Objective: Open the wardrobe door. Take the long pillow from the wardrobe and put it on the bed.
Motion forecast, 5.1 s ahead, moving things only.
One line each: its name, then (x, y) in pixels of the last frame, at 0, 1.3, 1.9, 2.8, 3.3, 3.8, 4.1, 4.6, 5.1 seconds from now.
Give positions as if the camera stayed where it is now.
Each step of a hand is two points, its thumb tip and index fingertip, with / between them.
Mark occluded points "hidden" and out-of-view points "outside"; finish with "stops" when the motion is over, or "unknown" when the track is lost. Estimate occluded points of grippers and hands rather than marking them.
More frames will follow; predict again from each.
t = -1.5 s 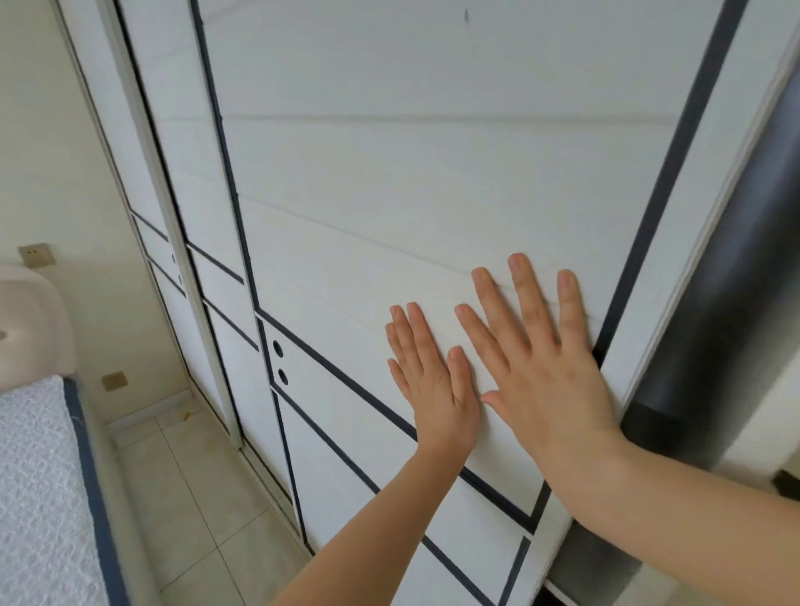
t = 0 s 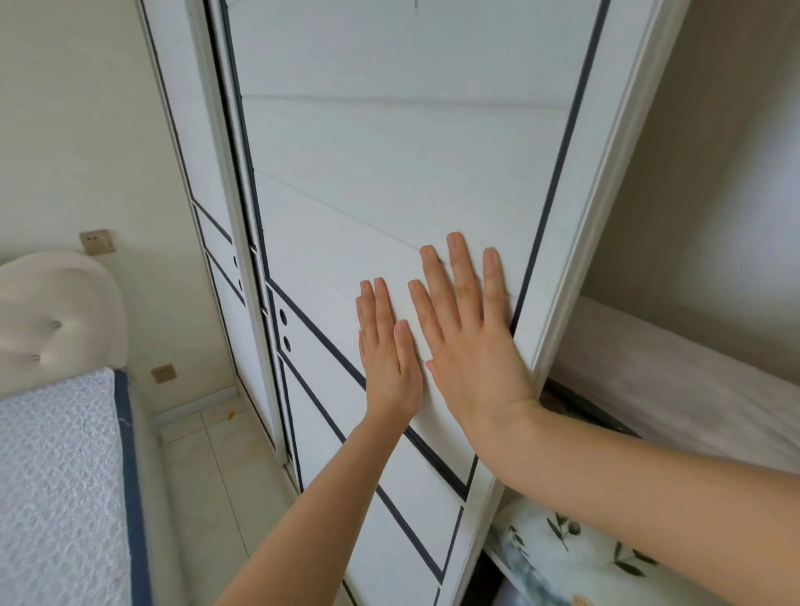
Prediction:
white sliding wardrobe door with black trim: (388, 250) (301, 207) (409, 335) stops
long pink pillow with blue quilted patch: (681, 387) (681, 387) (681, 387) (681, 387) (632, 394) (633, 408) (641, 410) (658, 356) (639, 324)
left hand: (395, 320)/(375, 283) (316, 263)/(300, 234) (306, 267)/(310, 249) (454, 429)/(466, 418) (576, 363)/(569, 374) (595, 346)/(612, 368) (594, 345)/(604, 368) (618, 282)/(612, 296) (733, 225)/(750, 243)
right hand: (424, 355)/(410, 268) (329, 280)/(309, 213) (303, 265)/(297, 242) (557, 432)/(552, 409) (625, 340)/(644, 319) (625, 325)/(647, 331) (629, 322)/(652, 327) (674, 263)/(714, 237) (776, 266)/outside

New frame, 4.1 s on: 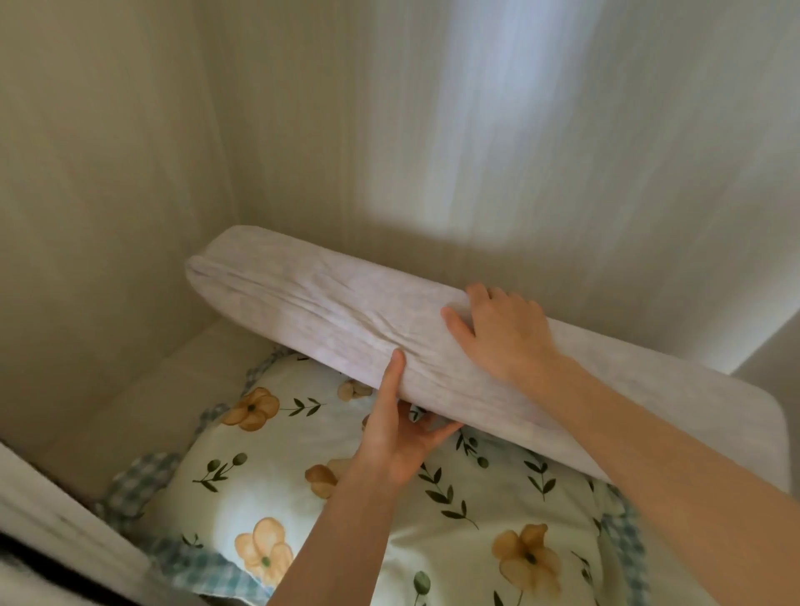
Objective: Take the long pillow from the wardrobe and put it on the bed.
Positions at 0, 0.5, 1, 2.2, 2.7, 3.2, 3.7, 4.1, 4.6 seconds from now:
long pink pillow with blue quilted patch: (475, 354) (483, 306) (471, 307) (472, 460) (475, 456) (424, 558) outside hidden hidden
left hand: (413, 353)/(432, 363) (415, 297)/(418, 294) unknown
right hand: (447, 307)/(472, 300) (489, 251)/(527, 189) unknown

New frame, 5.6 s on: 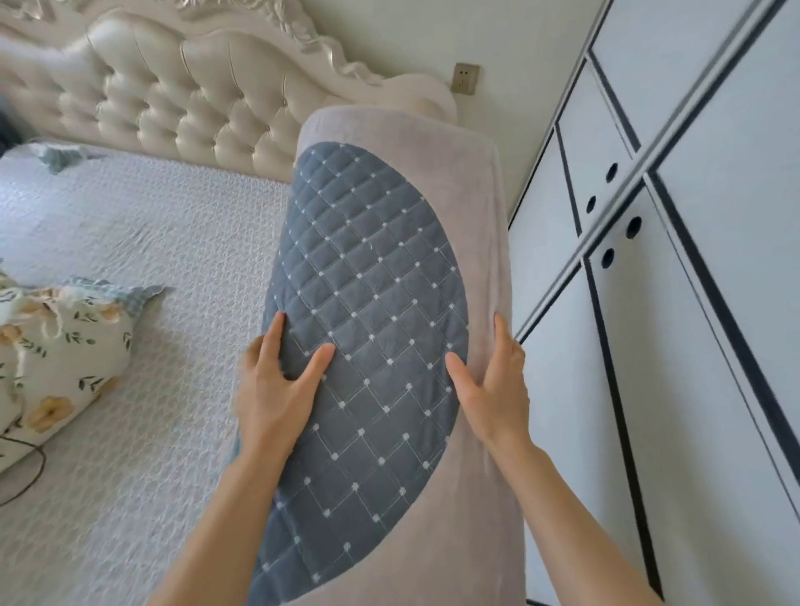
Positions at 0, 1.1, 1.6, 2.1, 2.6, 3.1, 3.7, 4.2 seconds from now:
long pink pillow with blue quilted patch: (394, 362) (406, 141) (375, 129) (318, 144) (301, 179) (302, 171) stops
left hand: (327, 341)/(273, 306) (365, 148)/(331, 147) (329, 143)/(298, 149) (280, 162)/(256, 179) (301, 210)/(279, 224) (310, 207)/(284, 239) (304, 204)/(279, 229) (307, 203)/(277, 216)
right hand: (449, 350)/(496, 309) (429, 148)/(446, 127) (382, 123)/(386, 104) (314, 139)/(312, 125) (319, 186)/(312, 180) (345, 192)/(371, 194) (358, 188)/(371, 184) (352, 194)/(367, 208)

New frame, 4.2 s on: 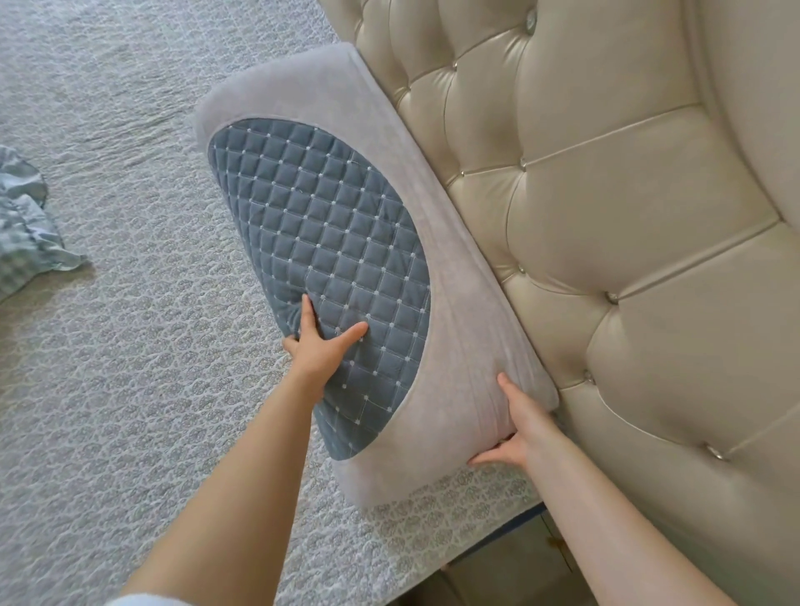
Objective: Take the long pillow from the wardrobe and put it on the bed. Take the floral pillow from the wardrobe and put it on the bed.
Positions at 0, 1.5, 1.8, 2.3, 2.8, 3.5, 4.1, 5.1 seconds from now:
long pink pillow with blue quilted patch: (375, 269) (353, 255) stops
left hand: (368, 322)/(304, 293) outside outside unknown
right hand: (489, 373)/(503, 403) outside outside unknown

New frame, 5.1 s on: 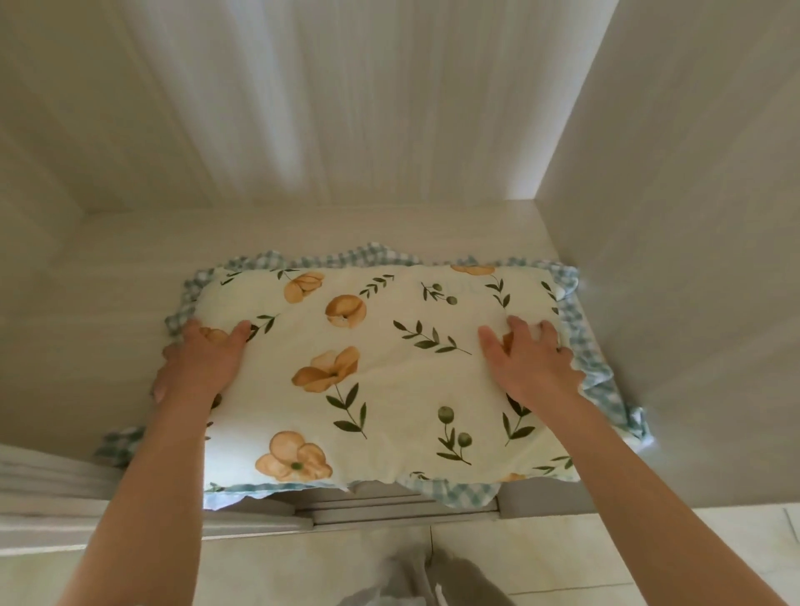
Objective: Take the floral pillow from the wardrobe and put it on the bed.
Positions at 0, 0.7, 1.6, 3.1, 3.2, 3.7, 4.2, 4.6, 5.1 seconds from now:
floral pillow with checked ruffle: (381, 369) (420, 403) outside outside outside outside outside hidden outside
left hand: (246, 317)/(188, 320) (244, 381)/(211, 396) outside unknown
right hand: (485, 327)/(515, 314) (532, 339)/(549, 314) (452, 499)/(434, 487) outside outside outside outside outside outside

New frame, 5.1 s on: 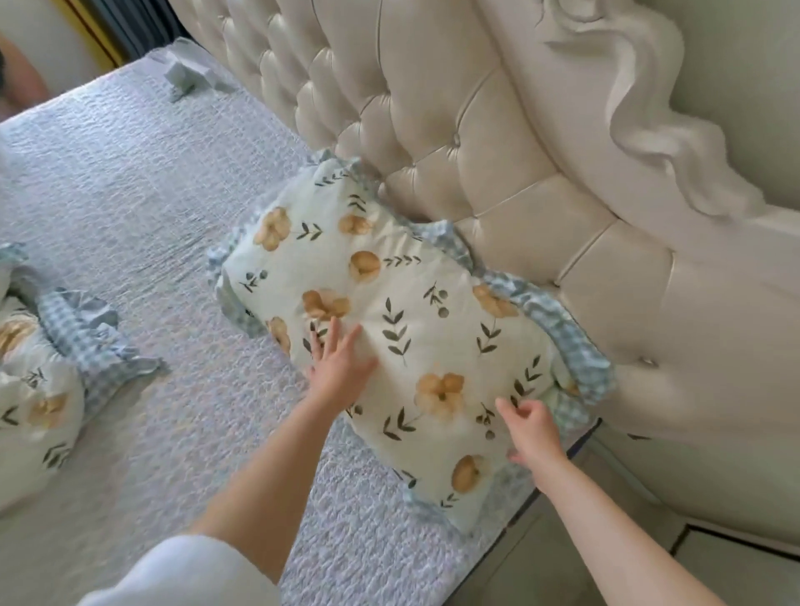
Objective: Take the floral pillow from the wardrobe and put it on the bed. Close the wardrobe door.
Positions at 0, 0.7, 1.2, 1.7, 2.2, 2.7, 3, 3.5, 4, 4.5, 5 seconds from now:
floral pillow with checked ruffle: (400, 337) (390, 311) (383, 295) (387, 295) (389, 304) (389, 304) (389, 304) hidden hidden hidden hidden
left hand: (377, 361)/(358, 323) (349, 307)/(305, 314) (329, 288)/(300, 314) (361, 307)/(315, 318) (367, 381)/(355, 368) outside/(306, 574) outside unknown
right hand: (498, 398)/(512, 405) (459, 341)/(480, 343) (442, 322)/(475, 326) (463, 341)/(477, 356) (433, 376)/(463, 351) (312, 515)/(315, 471) outside outside unknown

